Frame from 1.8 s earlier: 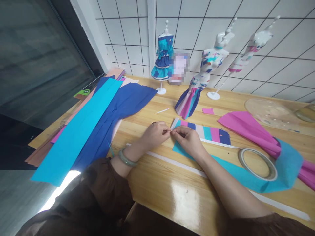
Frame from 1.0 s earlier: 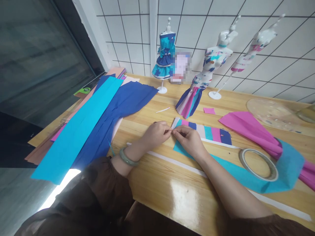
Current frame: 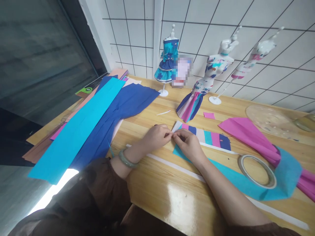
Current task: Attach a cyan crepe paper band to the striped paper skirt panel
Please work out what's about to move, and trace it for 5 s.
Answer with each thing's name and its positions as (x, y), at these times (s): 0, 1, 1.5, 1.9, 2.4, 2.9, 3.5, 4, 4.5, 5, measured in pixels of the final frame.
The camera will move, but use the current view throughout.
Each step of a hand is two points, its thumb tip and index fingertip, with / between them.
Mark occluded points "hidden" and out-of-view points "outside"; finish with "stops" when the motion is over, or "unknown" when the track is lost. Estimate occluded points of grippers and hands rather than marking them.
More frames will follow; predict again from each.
left hand: (171, 135)/(171, 139) (171, 135)/(170, 139) (171, 135)/(170, 139) (171, 134)/(169, 139) (171, 135)/(169, 139) (171, 135)/(169, 140) (171, 133)/(170, 137) (165, 130)/(166, 134) (163, 130)/(160, 137) (164, 127)/(164, 122)

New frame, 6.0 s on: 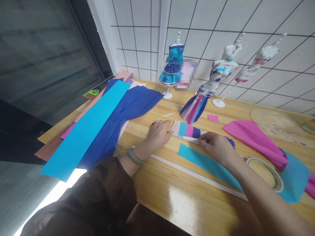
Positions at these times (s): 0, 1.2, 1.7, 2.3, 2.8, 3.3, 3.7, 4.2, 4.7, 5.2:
long narrow cyan crepe paper band: (235, 182) (235, 182) (256, 187) (241, 175) (246, 167) (245, 182) (232, 177) (234, 177) (249, 187) (242, 184)
white tape backing strip: (194, 139) (215, 145) (215, 145) (215, 145) (215, 145) (215, 145) (215, 145) (217, 145) (233, 151) (241, 146)
left hand: (172, 132)/(171, 123) (168, 129)/(169, 121) (167, 126)/(167, 118) (184, 138)/(181, 129) (177, 140)/(181, 132) (167, 135)/(172, 128) (165, 133)/(168, 126) (168, 142)/(175, 136) (172, 144)/(176, 137) (170, 136)/(175, 127)

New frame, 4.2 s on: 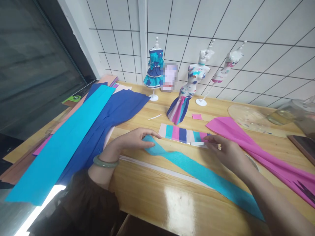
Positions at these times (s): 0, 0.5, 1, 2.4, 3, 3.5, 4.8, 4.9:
long narrow cyan crepe paper band: (209, 178) (217, 183) (208, 181) (204, 159) (204, 156) (205, 155) (200, 144) (200, 143)
white tape backing strip: (202, 143) (215, 147) (221, 143) stops
left hand: (155, 145)/(161, 139) (158, 147)/(163, 140) (156, 140)/(161, 130) (158, 136)/(156, 138) stops
right hand: (207, 144)/(204, 141) (231, 152)/(228, 149) (176, 156)/(174, 155) (200, 150)/(197, 151) (200, 146)/(199, 145) (202, 145)/(199, 146) (202, 147)/(199, 145) (203, 146)/(201, 146)

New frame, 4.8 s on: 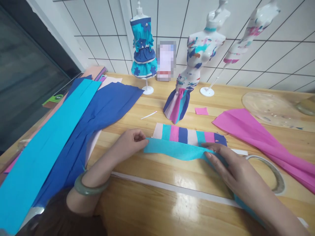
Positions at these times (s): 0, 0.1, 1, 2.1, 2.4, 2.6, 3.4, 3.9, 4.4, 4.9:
long narrow cyan crepe paper band: (205, 155) (204, 153) (211, 163) (211, 160) (210, 161) (209, 161) (206, 157) stops
left hand: (148, 142)/(145, 144) (151, 142)/(147, 144) (153, 140)/(149, 142) (153, 139)/(150, 141) (154, 139)/(151, 141) (154, 140)/(151, 139) (152, 139)/(153, 136) stops
right hand: (207, 156)/(203, 151) (208, 155)/(206, 153) (208, 154)/(207, 158) (211, 155)/(211, 156) stops

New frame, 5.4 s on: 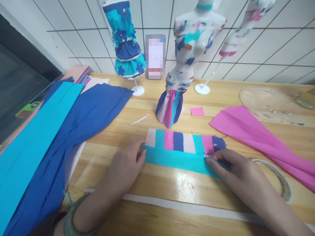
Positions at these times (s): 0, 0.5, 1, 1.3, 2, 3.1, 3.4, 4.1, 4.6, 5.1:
long narrow cyan crepe paper band: (209, 169) (211, 170) (211, 170) (210, 169) (211, 170) (256, 194) (268, 206) (272, 212) (265, 204) (267, 205)
white tape backing strip: hidden hidden hidden hidden hidden (225, 157) (239, 160) (287, 168) outside outside
left hand: (143, 151)/(146, 144) (144, 150)/(146, 145) (144, 151)/(146, 147) (144, 151)/(146, 147) (144, 151)/(146, 148) (208, 187)/(204, 172) (209, 187)/(203, 171) (212, 187)/(203, 173) (214, 188)/(204, 172) (220, 188)/(209, 165)
right hand: (208, 160)/(213, 166) (208, 158)/(213, 164) (207, 156)/(213, 164) (206, 155)/(214, 164) (206, 155)/(216, 164) (236, 148)/(226, 147) (258, 164)/(247, 162) outside/(310, 158) (220, 141)/(217, 128) (237, 151)/(229, 148)

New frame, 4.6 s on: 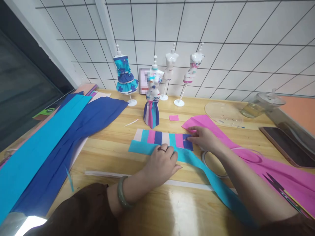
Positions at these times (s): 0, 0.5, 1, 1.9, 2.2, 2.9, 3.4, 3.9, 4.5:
long narrow cyan crepe paper band: (208, 174) (209, 174) (217, 172) (203, 159) (203, 159) (206, 165) (204, 167) (204, 158) (202, 158)
left hand: (180, 168)/(174, 158) (183, 167)/(178, 153) (182, 166)/(177, 154) (183, 167)/(180, 151) (183, 166)/(180, 152) (180, 160)/(175, 155) (179, 159)/(174, 157) (180, 160)/(176, 154) (182, 162)/(179, 152)
right hand: (188, 138)/(187, 130) (193, 140)/(191, 141) (191, 154)/(194, 155) (196, 149)/(206, 158) (196, 149)/(204, 158) (198, 153)/(201, 160) (198, 154)/(198, 160) (198, 149)/(200, 156) (197, 149)/(200, 155)

